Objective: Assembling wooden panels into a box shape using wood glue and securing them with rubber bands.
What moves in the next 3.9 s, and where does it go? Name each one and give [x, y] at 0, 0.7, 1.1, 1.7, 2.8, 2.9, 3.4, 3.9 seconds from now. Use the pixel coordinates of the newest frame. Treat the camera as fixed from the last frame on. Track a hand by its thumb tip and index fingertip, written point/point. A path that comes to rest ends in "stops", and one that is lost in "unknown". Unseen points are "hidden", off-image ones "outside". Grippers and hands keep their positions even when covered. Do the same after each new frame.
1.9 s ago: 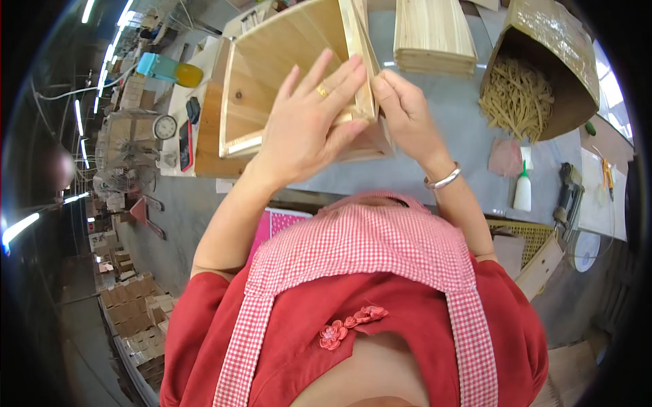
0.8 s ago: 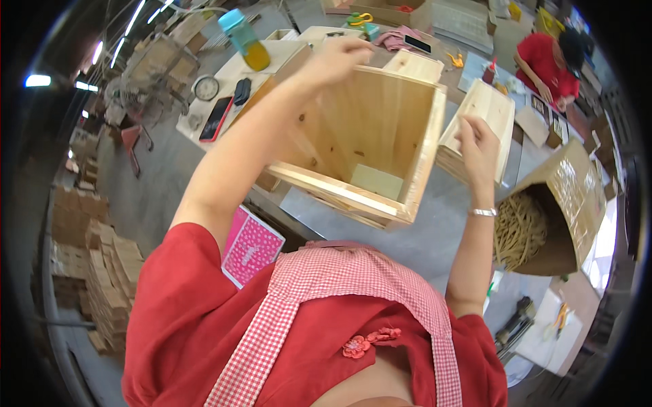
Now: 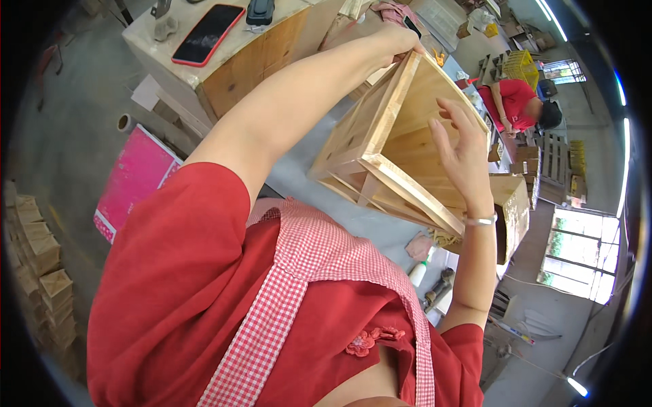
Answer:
tapered wooden box: [399, 142] [416, 145] [410, 143] [404, 137] [403, 142] [405, 140] [407, 139] [415, 135]
left hand: [424, 50]/[418, 48] [424, 56]/[420, 65] [366, 218]/[366, 141] [380, 119]/[377, 124] [353, 165]/[341, 119] [356, 156]/[344, 114] [327, 137]/[329, 138] [346, 184]/[335, 164]
right hand: [433, 120]/[438, 101] [390, 181]/[381, 150] [388, 177]/[380, 147] [384, 170]/[374, 148] [388, 168]/[380, 144] stops

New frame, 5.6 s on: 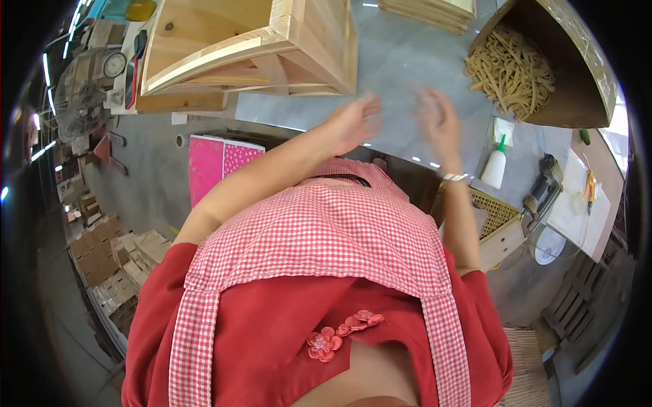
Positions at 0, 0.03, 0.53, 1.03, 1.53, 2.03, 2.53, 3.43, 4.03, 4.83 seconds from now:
tapered wooden box: [255, 46] [255, 46] [255, 46] [255, 46] [289, 5] [283, 10] [179, 204] [167, 183] [164, 163] hidden
pink rag: [426, 107] [398, 94] [429, 47] [394, 54] [438, 115] stops
left hand: [375, 101]/[387, 110] [380, 96]/[395, 106] [388, 158]/[394, 159] [269, 164]/[279, 164] [166, 46]/[190, 44] [172, 15]/[195, 18] [175, 246]/[176, 231] [166, 190]/[170, 185] [155, 170]/[164, 165] [330, 71]/[329, 61]
right hand: [426, 113]/[429, 100] [405, 117]/[406, 98] [421, 64]/[421, 56] [408, 77]/[404, 67] [433, 71]/[439, 62] outside [152, 187]/[157, 182] [271, 124]/[278, 117] [337, 142]/[341, 143] [336, 217]/[339, 217]

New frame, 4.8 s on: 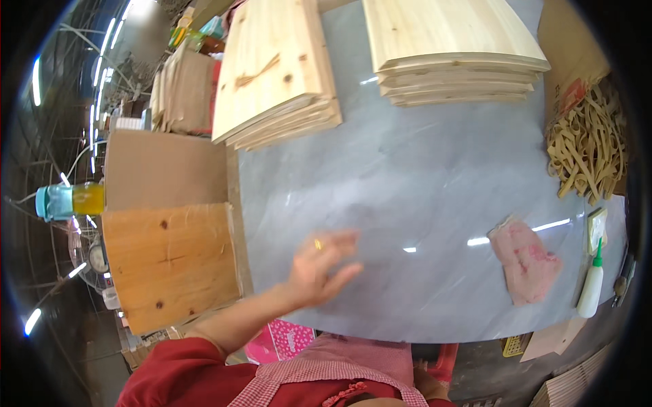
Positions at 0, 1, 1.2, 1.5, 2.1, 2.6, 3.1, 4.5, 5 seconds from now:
pink rag: [525, 260] [525, 260] [525, 260] [525, 260] [516, 263] [552, 237] stops
framed wooden panel: [453, 25] [437, 54] [421, 105] [428, 111] [384, 304] [377, 295] [347, 315] outside [360, 323]
framed wooden panel: hidden [453, 187] [393, 307] [431, 270] outside [361, 393] outside stops
left hand: [359, 263]/[352, 249] [395, 168]/[383, 174] [342, 223]/[344, 218] [372, 219]/[387, 194] [325, 343]/[332, 321] [332, 332]/[338, 321] [333, 367]/[334, 349] outside/[433, 385] [365, 354]/[372, 349]
right hand: [408, 359]/[411, 355] [442, 310]/[444, 307] [446, 308]/[448, 306] [454, 307]/[456, 302] [520, 286]/[524, 275] [470, 214]/[480, 180] [375, 188]/[388, 155] outside/[338, 401] [458, 316]/[454, 304]

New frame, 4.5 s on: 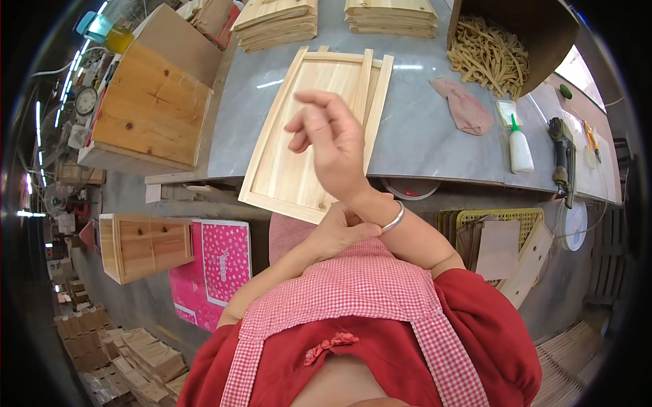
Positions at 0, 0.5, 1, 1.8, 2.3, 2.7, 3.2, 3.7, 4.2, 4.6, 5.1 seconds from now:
framed wooden panel: [301, 148] [311, 133] [318, 136] [318, 146] [315, 131] [314, 126] [339, 152] stops
cross-braced wooden panel with large knot: [275, 8] [275, 8] [275, 8] [275, 8] [275, 8] [275, 8] outside [276, 39] [288, 135] [287, 156] [207, 146]
cross-braced wooden panel: hidden hidden hidden hidden hidden hidden [284, 26] [278, 47] [293, 139] [331, 183] [331, 183]
left hand: [379, 232]/[387, 201] [308, 202]/[318, 183] [256, 179]/[264, 170] [283, 215]/[286, 214] [284, 191]/[286, 190] [229, 146]/[221, 143] [288, 9]/[291, 23] [248, 70]/[260, 66] [235, 197]/[247, 186] [248, 226]/[252, 218] [187, 236]/[172, 223]
right hand: [314, 109]/[301, 98] [390, 106]/[385, 101] [424, 96]/[419, 92] [355, 85]/[363, 74] [349, 68]/[355, 61] [351, 69]/[356, 58] [354, 71]/[358, 57] [355, 70]/[358, 57] [390, 46]/[386, 45] [335, 76]/[343, 67] [287, 25]/[289, 30]

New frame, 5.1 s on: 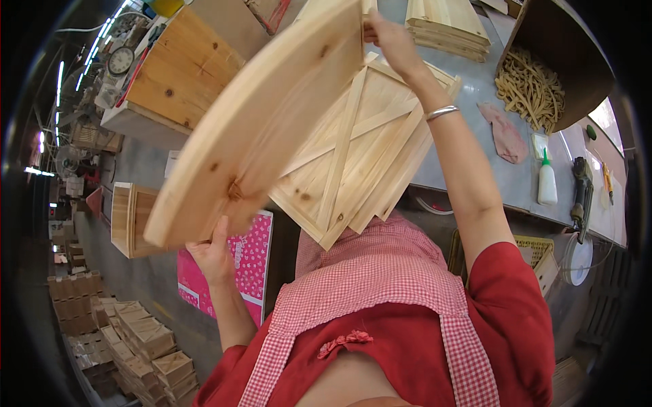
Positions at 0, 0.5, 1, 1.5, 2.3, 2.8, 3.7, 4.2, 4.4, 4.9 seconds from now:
cross-braced wooden panel with large knot: [260, 127] [337, 140] [328, 126] [358, 179] [374, 161] [379, 156] [389, 142] stops
cross-braced wooden panel: [344, 148] [344, 148] [323, 118] [323, 144] [301, 167] [313, 150] [322, 150] [316, 149] [319, 147] [328, 143]
left hand: [222, 219]/[206, 203] [290, 225]/[293, 196] [274, 178]/[267, 150] [255, 189]/[273, 180] [260, 236]/[271, 225] [278, 216]/[288, 208] [286, 213]/[288, 207] [278, 213]/[282, 206] [240, 199]/[225, 193] [366, 99]/[363, 82]
right hand: [362, 22]/[358, 28] [460, 112]/[459, 110] [452, 129]/[452, 125] [453, 123]/[452, 119] [357, 83]/[364, 66] [386, 80]/[396, 77] [401, 82]/[403, 84] [400, 85]/[402, 86] [400, 84]/[400, 85] [552, 179]/[565, 183]

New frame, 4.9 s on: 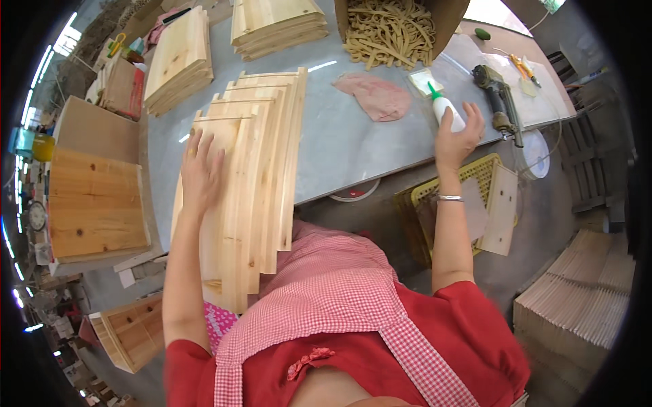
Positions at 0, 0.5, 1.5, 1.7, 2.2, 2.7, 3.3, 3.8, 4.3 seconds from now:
pink rag: [374, 97] [374, 97] [278, 136] [297, 106] [272, 159] [276, 167] [380, 120] [357, 117] [323, 114]
white glue bottle with green nozzle: [447, 112] [415, 98] [294, 208] [292, 217] [289, 220] [289, 216] [316, 161] [350, 84] [292, 62]
left hand: [219, 151]/[210, 136] [270, 133]/[261, 121] [276, 196]/[332, 185] [262, 208]/[332, 200] [255, 213]/[335, 211] [258, 204]/[328, 204] [323, 155]/[322, 150] [259, 137]/[256, 126] [225, 155]/[210, 140]
right hand: [449, 110]/[467, 105] [400, 112]/[431, 101] [287, 128]/[279, 120] [317, 74]/[308, 77] [288, 139]/[280, 141] [284, 154]/[271, 150] [393, 122]/[401, 100] [349, 97]/[371, 71] [284, 61]/[300, 45]

